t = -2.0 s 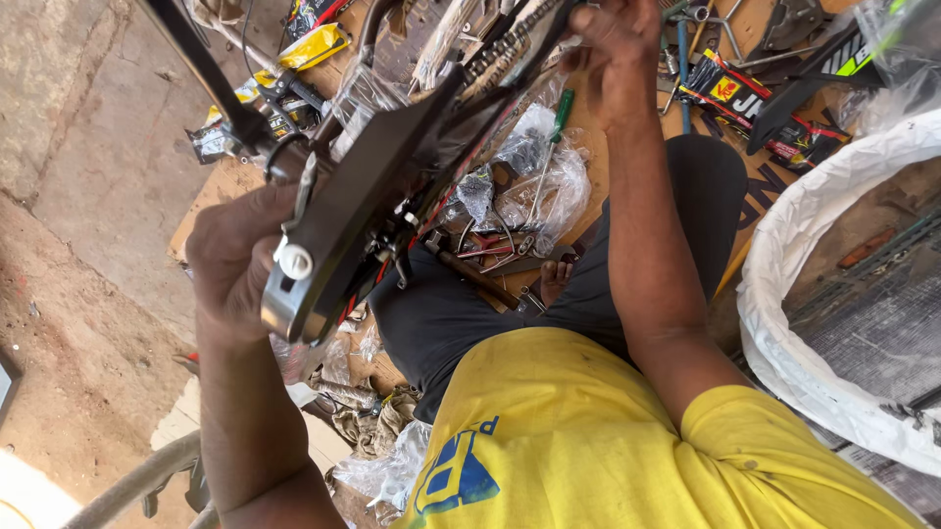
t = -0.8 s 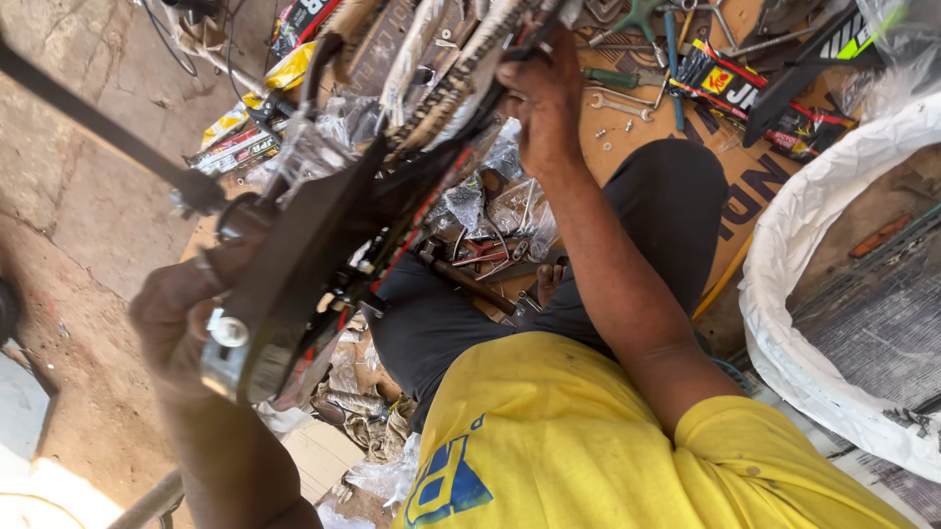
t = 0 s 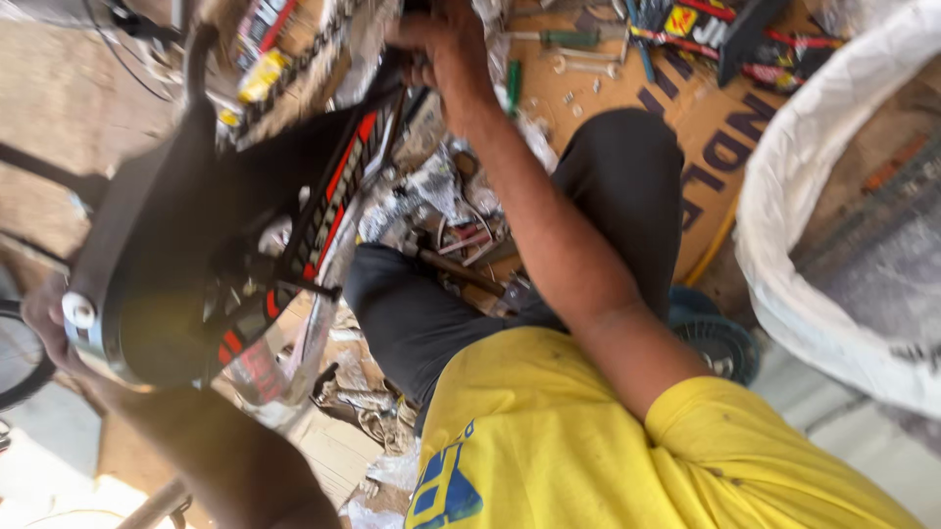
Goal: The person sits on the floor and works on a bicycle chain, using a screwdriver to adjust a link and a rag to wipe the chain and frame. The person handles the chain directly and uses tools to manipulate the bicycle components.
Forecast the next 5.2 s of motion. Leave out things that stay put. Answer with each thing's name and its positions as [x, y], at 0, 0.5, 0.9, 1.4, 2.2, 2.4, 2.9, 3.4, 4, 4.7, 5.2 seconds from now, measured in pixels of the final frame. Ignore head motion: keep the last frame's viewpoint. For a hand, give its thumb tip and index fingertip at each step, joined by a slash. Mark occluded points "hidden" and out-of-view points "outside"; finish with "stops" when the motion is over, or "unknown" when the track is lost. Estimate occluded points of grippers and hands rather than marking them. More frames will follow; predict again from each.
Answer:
bicycle frame with black chain guard: [243, 213] [288, 246] [258, 198] [215, 280] [247, 464] stops
green-handled screwdriver: hidden hidden hidden hidden [507, 240] [519, 227] [514, 226] [514, 226] [516, 215] [517, 227] [509, 220]
left hand: [47, 317]/[51, 270] [127, 243]/[125, 212] [69, 306]/[81, 296] [9, 386]/[36, 367] [467, 212]/[469, 198] [490, 188]/[506, 187] [485, 195]/[498, 192] [491, 191]/[502, 197] [496, 188]/[501, 179] [505, 194]/[517, 206] [499, 192]/[511, 206]

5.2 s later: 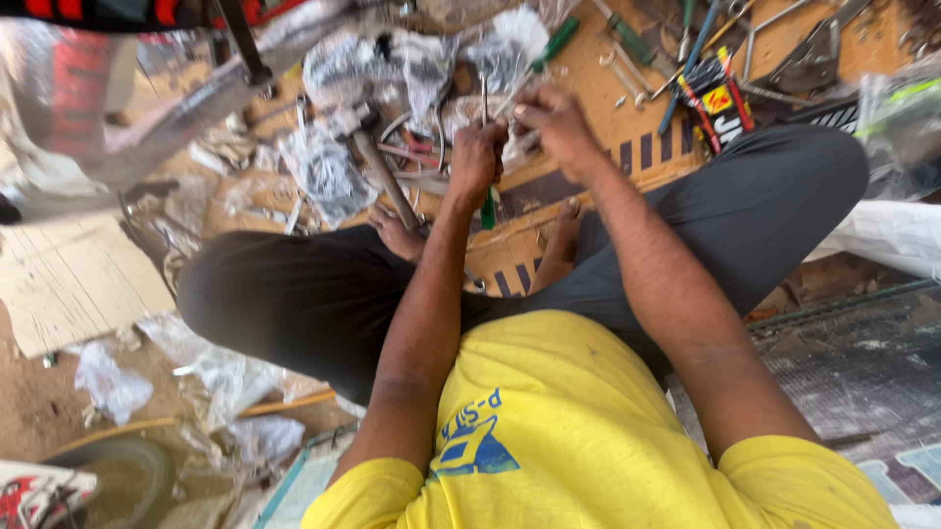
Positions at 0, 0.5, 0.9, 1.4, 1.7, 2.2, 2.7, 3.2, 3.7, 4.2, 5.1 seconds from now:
green-handled screwdriver: [487, 154] [488, 163] [489, 159] [480, 149] [481, 142] [483, 154] [477, 151] [480, 142] [501, 31] outside outside
small metal bolt with nut: [509, 127] [507, 125] [502, 118] [491, 123] [484, 126] [478, 111] [496, 88] [517, 61] [543, 27] outside outside
left hand: [497, 123]/[499, 143] [498, 124]/[502, 139] [495, 121]/[503, 135] [464, 104]/[491, 104] [464, 96]/[489, 85] [472, 105]/[494, 98] [469, 107]/[492, 108] [478, 94]/[499, 96] outside outside outside
right hand: [520, 119]/[514, 114] [522, 125]/[515, 117] [513, 116]/[510, 117] [526, 102]/[522, 92] [501, 121]/[495, 114] [490, 128]/[486, 124] [482, 128]/[477, 123] [494, 121]/[492, 122] [556, 33]/[560, 17] outside outside

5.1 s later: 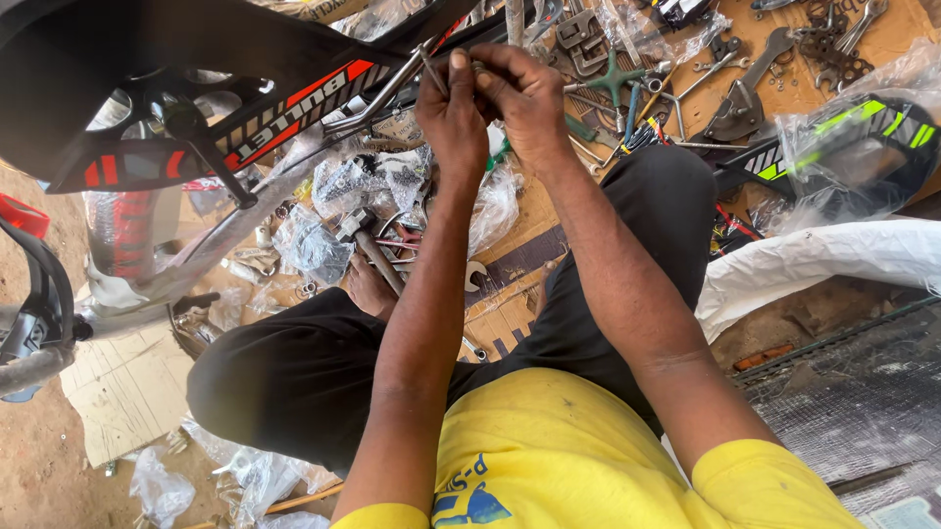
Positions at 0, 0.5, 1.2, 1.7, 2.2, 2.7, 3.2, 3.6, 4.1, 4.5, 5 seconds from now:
bicycle frame with black chain guard: [221, 103] [213, 95] [215, 86] [213, 105] [211, 103] [203, 94] [207, 87] [208, 86] [203, 84] [219, 81] [208, 92]
green-handled screwdriver: [453, 106] [448, 43] [467, 31] [486, 30] [473, 8] [481, 108] [479, 168] [462, 179] [444, 192] stops
left hand: [460, 61]/[475, 83] [453, 22]/outside [466, 7]/outside [473, 0]/outside outside [490, 59]/[486, 28] [491, 74]/[476, 57] [501, 18]/[499, 2] [472, 38]/[475, 24] outside outside
right hand: [478, 74]/[474, 55] outside outside outside outside outside outside outside outside outside outside

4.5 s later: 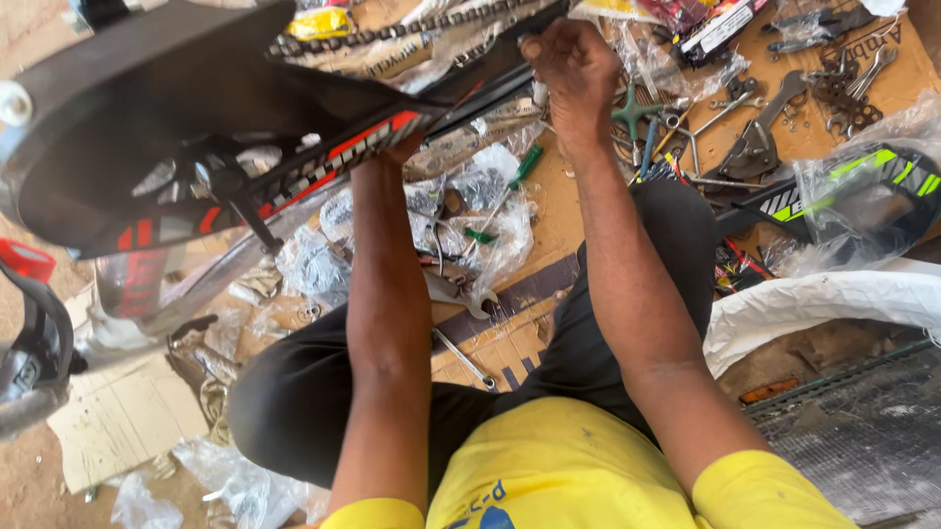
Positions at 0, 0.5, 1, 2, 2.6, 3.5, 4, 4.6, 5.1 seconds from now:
bicycle frame with black chain guard: [257, 140] [242, 134] [248, 137] [255, 121] stops
left hand: [404, 67]/[414, 57] [501, 2]/outside outside [504, 6]/[510, 2] [510, 12]/[519, 1] outside [498, 8]/outside [498, 18]/[512, 1] [501, 8]/outside
right hand: [528, 46]/[539, 44] [524, 33]/[535, 27] [524, 28]/[535, 24] [540, 28]/[545, 12] [536, 31]/[541, 16] stops

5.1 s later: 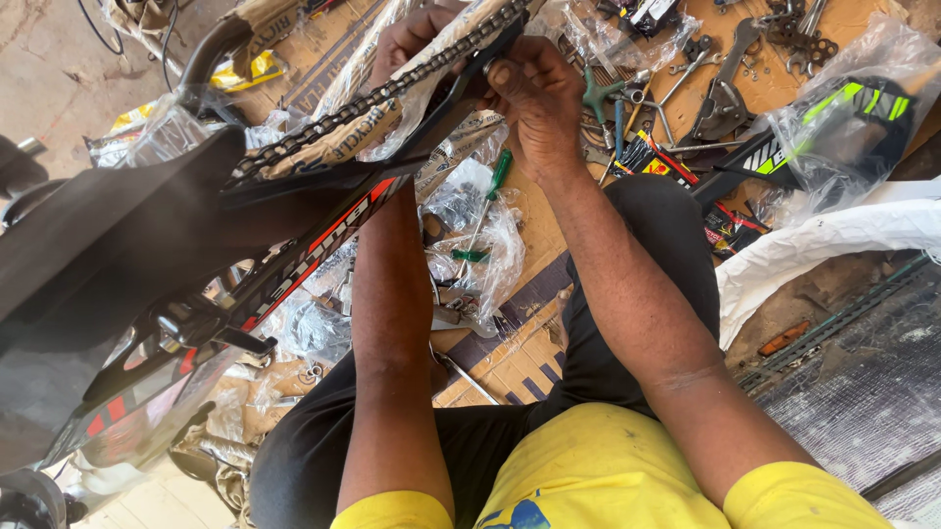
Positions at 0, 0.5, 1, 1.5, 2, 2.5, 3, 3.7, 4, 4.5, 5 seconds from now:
bicycle frame with black chain guard: [228, 238] [231, 242] [233, 238] [239, 235] [233, 240] [272, 309] [272, 309] [285, 278] [288, 299] [295, 296] [277, 285]
red-handled screwdriver: hidden hidden hidden hidden hidden hidden hidden hidden hidden outside [573, 76]
left hand: [462, 65]/[474, 38] [462, 71]/[474, 39] [472, 60]/[484, 45] [469, 58]/[484, 39] [468, 54]/[487, 33] [372, 130]/[388, 92] [452, 204]/[452, 205] [468, 161]/[435, 134] [465, 161]/[442, 136] [485, 165]/[470, 165] [479, 145]/[463, 161]
right hand: [503, 76]/[499, 57] [504, 77]/[500, 58] [501, 67]/[516, 72] [507, 71]/[513, 77] [511, 62]/[514, 73] [546, 136]/[534, 149] [515, 75]/[516, 79] [458, 0]/[468, 4] outside outside [580, 132]/[585, 107]

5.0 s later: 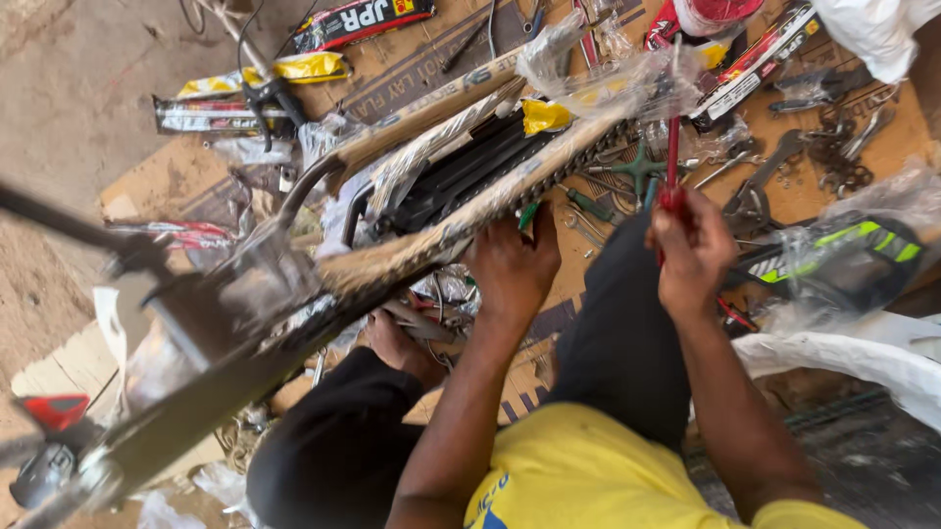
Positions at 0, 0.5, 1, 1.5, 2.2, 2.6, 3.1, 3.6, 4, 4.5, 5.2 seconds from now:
bicycle frame with black chain guard: [287, 316] [248, 331] [268, 285] [247, 298] [260, 306] [266, 299] [270, 303] [267, 312] [267, 301] [291, 316] [276, 309]
red-handled screwdriver: [672, 154] [607, 319] [596, 333] [605, 320] [605, 328] [604, 340] [614, 311] [616, 332] [614, 325] [630, 245] [609, 341]
left hand: [548, 207]/[525, 219] [541, 209]/[521, 198] [544, 190]/[525, 163] [538, 195]/[526, 172] [539, 193]/[529, 176] [531, 188]/[522, 172] [536, 193]/[525, 178] [537, 195]/[526, 185] [538, 191]/[519, 178] [550, 200]/[532, 192] [544, 191]/[517, 180]
right hand: [662, 217]/[674, 191] [619, 363]/[647, 354] [606, 376]/[624, 366] [620, 370]/[639, 349] [614, 383]/[636, 350] [623, 374]/[638, 373] [650, 345]/[657, 329] [641, 376]/[648, 341] [641, 365]/[671, 332] [626, 276]/[634, 249] [623, 385]/[640, 353]

